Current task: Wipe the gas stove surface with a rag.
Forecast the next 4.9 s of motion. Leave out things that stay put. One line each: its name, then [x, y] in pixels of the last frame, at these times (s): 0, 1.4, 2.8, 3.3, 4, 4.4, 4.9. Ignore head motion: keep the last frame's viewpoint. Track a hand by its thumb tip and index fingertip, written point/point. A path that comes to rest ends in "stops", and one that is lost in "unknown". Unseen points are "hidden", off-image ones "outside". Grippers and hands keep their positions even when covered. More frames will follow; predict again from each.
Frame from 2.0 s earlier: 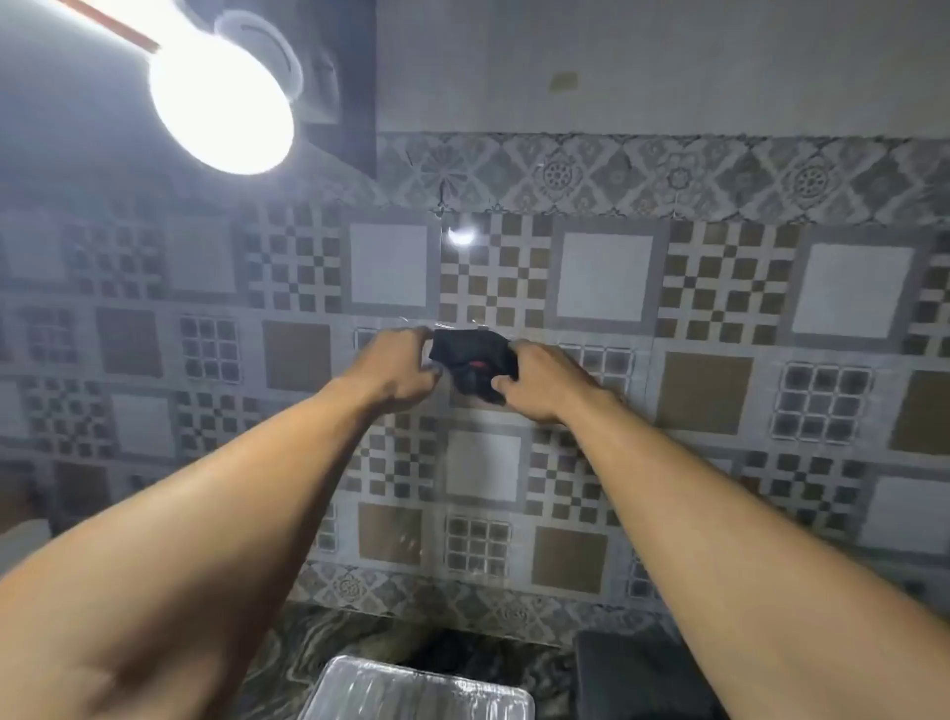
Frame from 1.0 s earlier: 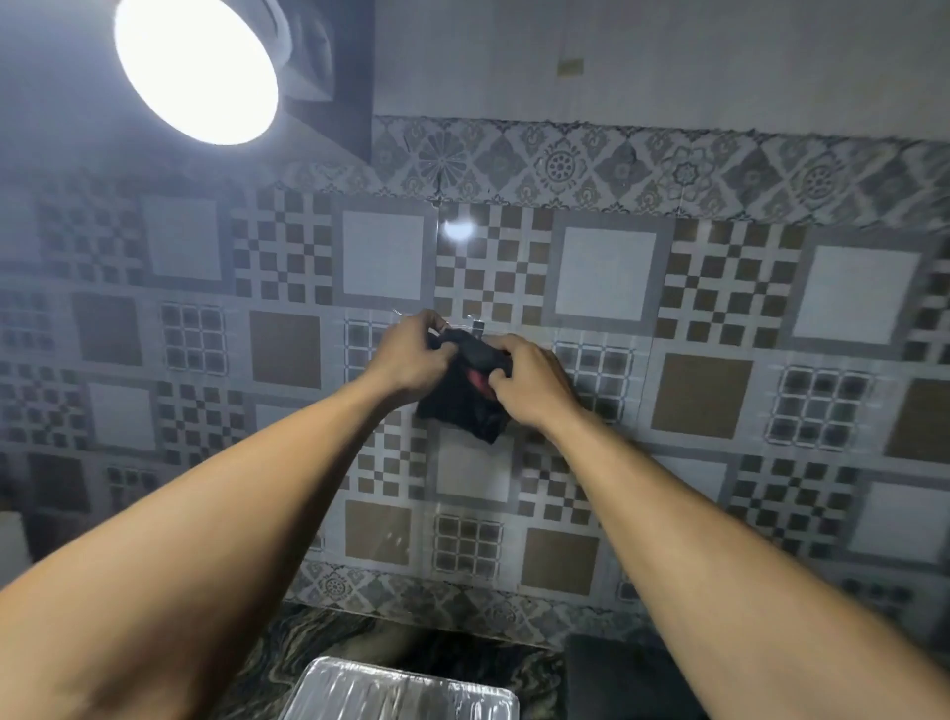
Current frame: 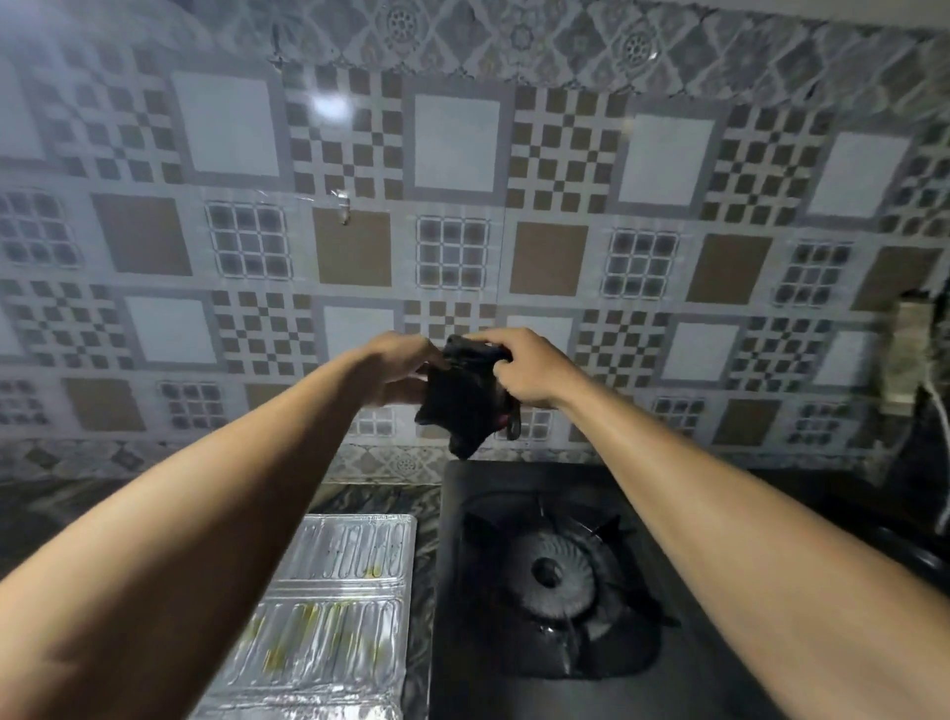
black rag with red patch: [466, 396] [524, 483] [704, 490] [722, 513] [678, 544] [707, 600] [789, 586]
left hand: [439, 369]/[449, 372] [566, 523]/[523, 484] [652, 560]/[609, 503] [648, 565]/[604, 511] [630, 560]/[601, 510] [635, 562]/[603, 515] [644, 577]/[619, 530]
right hand: [501, 366]/[462, 342] [524, 475]/[489, 470] [707, 486]/[716, 468] [720, 511]/[723, 491] [655, 539]/[641, 512] [679, 596]/[656, 556] [787, 592]/[785, 561]

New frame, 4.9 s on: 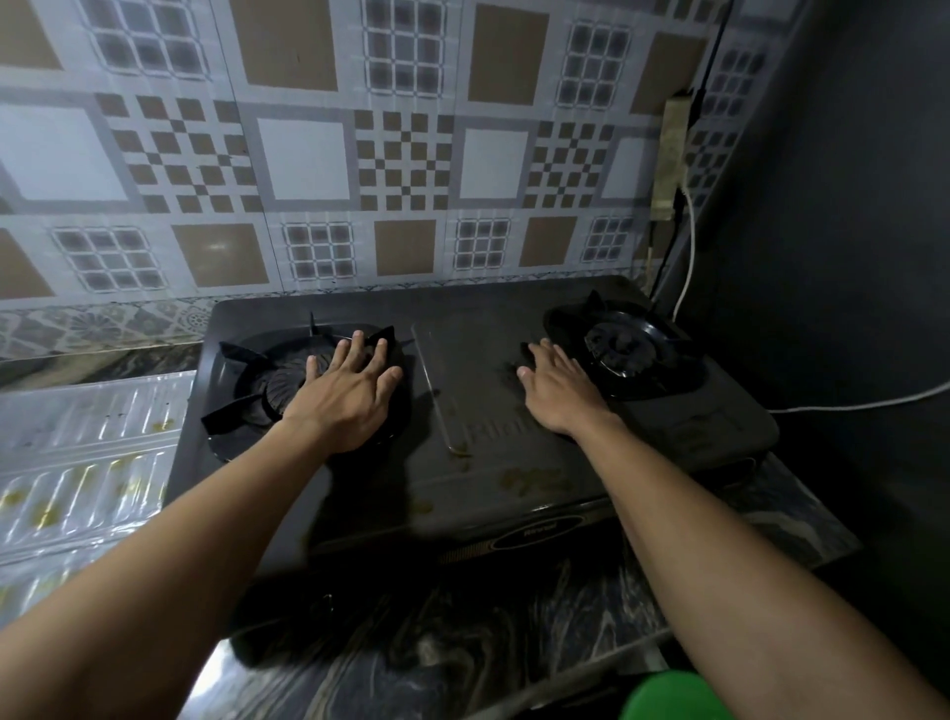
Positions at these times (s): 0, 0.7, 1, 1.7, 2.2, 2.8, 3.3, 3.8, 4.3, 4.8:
black rag with red patch: [531, 362] [429, 465] [537, 409] [471, 485] [596, 426] [717, 419] [726, 414] [722, 370] [667, 313] [630, 288]
left hand: [393, 370]/[382, 337] [397, 374]/[391, 340] [399, 377]/[391, 340] [399, 377]/[389, 341] [542, 404]/[530, 356] [583, 412]/[563, 381] [579, 409]/[557, 374] [567, 390]/[527, 343] [563, 382]/[537, 334] [569, 375]/[538, 331]
right hand: [525, 366]/[534, 345] [431, 461]/[426, 424] [540, 409]/[542, 381] [444, 497]/[434, 460] [600, 430]/[595, 397] [712, 413]/[709, 389] [724, 416]/[723, 394] [724, 368]/[712, 352] [669, 312]/[654, 300] [628, 279]/[617, 269]

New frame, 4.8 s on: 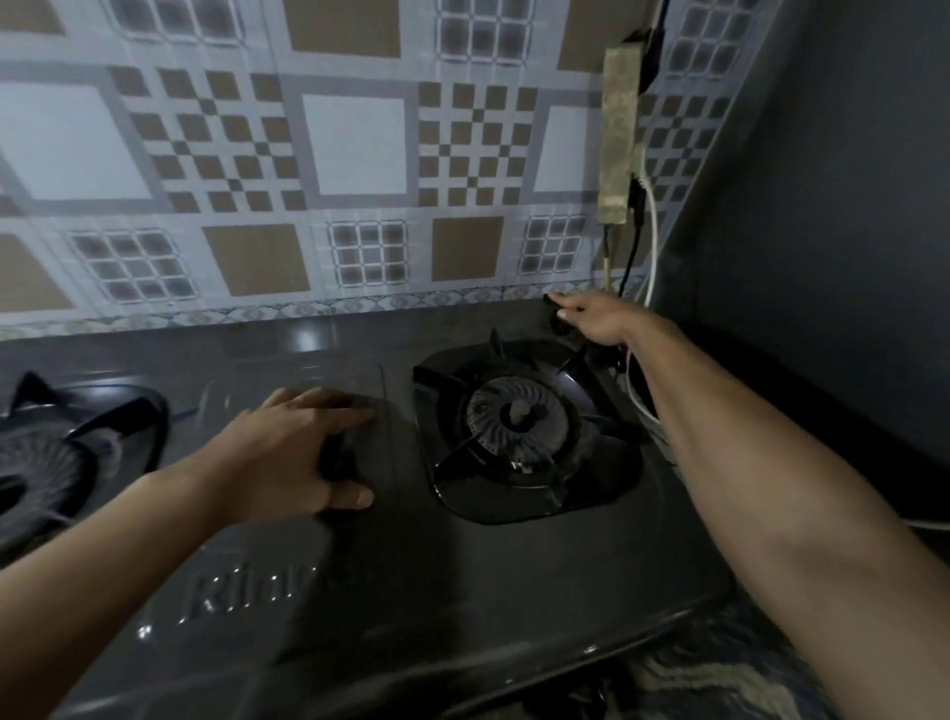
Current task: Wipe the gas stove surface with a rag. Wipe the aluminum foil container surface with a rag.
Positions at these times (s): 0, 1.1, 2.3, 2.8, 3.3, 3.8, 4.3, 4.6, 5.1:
black rag with red patch: [564, 319] [391, 324] [146, 617] outside outside outside outside outside outside
left hand: [372, 501]/[381, 401] [323, 478]/[307, 402] outside outside outside outside outside outside outside
right hand: [559, 309]/[549, 291] [391, 323]/[374, 297] [102, 633]/[115, 570] outside/[36, 639] outside outside outside outside outside

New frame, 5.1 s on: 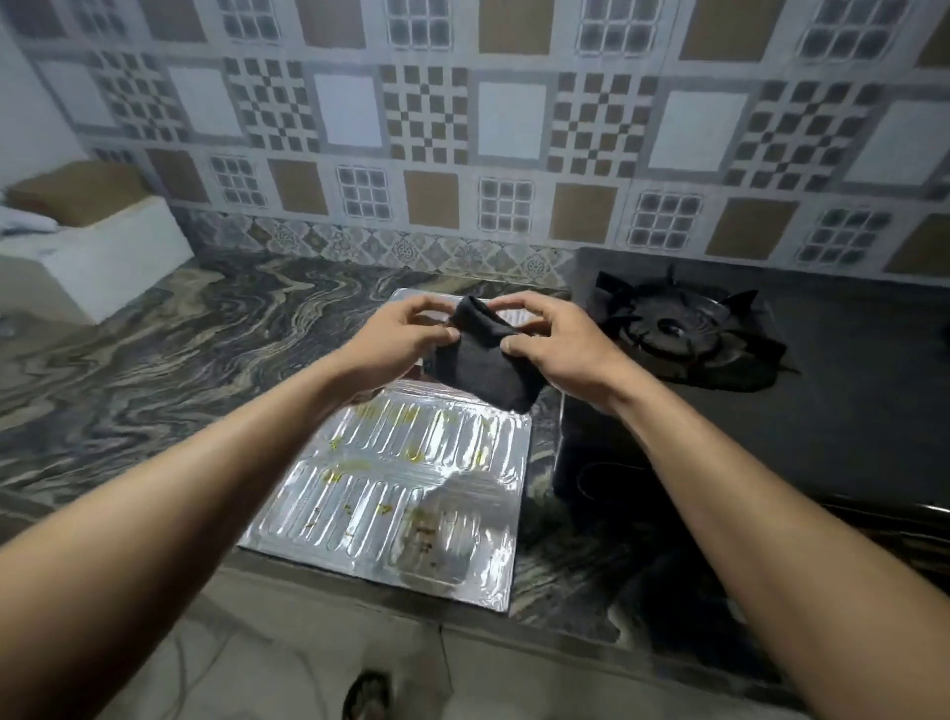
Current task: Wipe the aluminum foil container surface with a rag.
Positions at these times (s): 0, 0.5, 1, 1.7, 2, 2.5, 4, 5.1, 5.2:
black rag with red patch: [485, 358] [409, 325] [434, 321] [401, 310] [393, 316] [455, 298] [377, 335] [497, 353] [498, 353]
left hand: [453, 336]/[462, 317] [387, 309]/[411, 289] [416, 348]/[422, 339] [367, 338]/[396, 291] [367, 339]/[401, 292] [368, 339]/[401, 291] [356, 344]/[391, 299] [343, 394]/[374, 334] [342, 393]/[373, 334]
right hand: [506, 347]/[484, 313] [412, 329]/[414, 303] [436, 305]/[428, 282] [397, 322]/[403, 300] [390, 326]/[396, 308] [451, 304]/[461, 289] [382, 344]/[378, 320] [496, 365]/[505, 343] [504, 368]/[502, 344]

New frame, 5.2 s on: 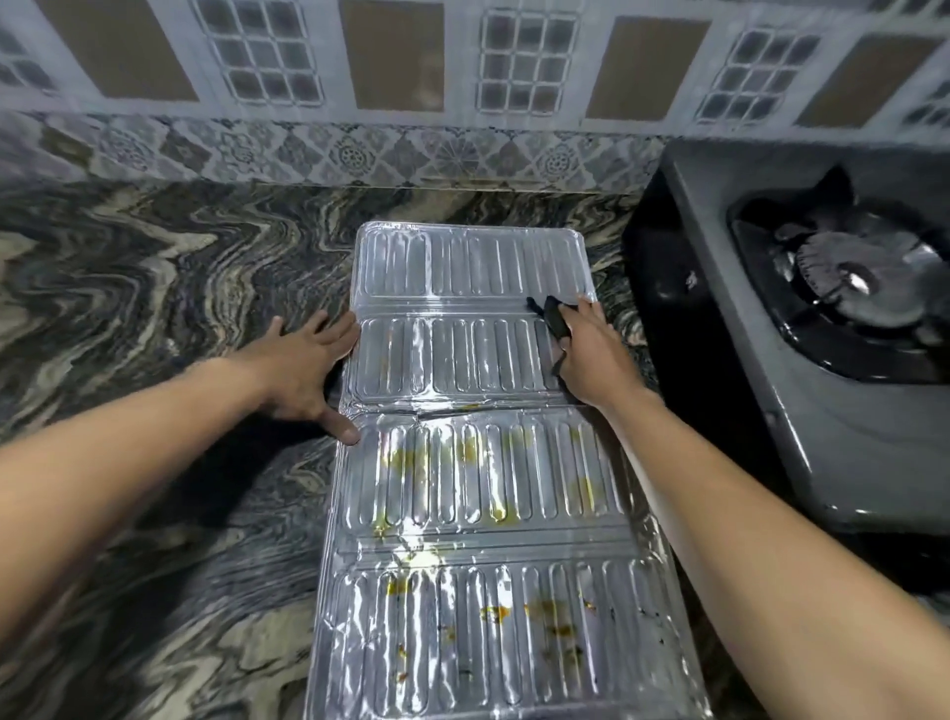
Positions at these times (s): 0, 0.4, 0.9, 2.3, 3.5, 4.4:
black rag with red patch: [557, 321] [501, 364] [383, 409] [442, 430] [469, 408] [449, 416]
right hand: [573, 344]/[558, 305] [514, 408]/[508, 351] [413, 436]/[383, 385] [475, 417]/[466, 375] [495, 420]/[487, 400] [457, 425]/[442, 397]

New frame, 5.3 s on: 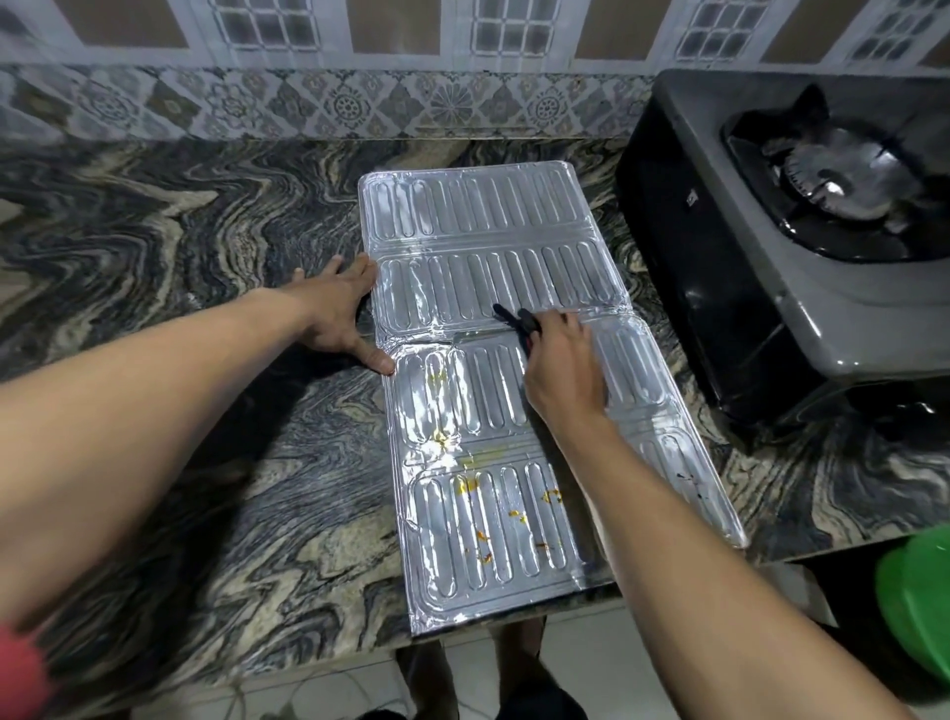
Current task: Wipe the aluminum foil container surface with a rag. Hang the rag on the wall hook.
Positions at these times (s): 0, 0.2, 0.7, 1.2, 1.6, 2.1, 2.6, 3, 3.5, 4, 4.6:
black rag with red patch: [528, 327] [448, 328] [440, 389] [605, 352] [395, 469] [637, 411] [416, 567] [669, 464] [736, 514] [891, 400] outside
left hand: [393, 371]/[374, 260] [395, 369]/[375, 260] [395, 371]/[377, 260] [400, 370]/[409, 286] [397, 368]/[410, 287] [403, 411]/[438, 334] [404, 412]/[442, 352] [404, 414]/[434, 362] [616, 482]/[610, 391] [836, 393]/[774, 376] outside
right hand: [543, 337]/[540, 321] [469, 340]/[446, 315] [453, 397]/[431, 378] [605, 377]/[607, 350] [430, 519]/[395, 448] [664, 439]/[649, 379] [457, 611]/[408, 549] [707, 502]/[676, 439] [739, 465]/[721, 443] outside outside

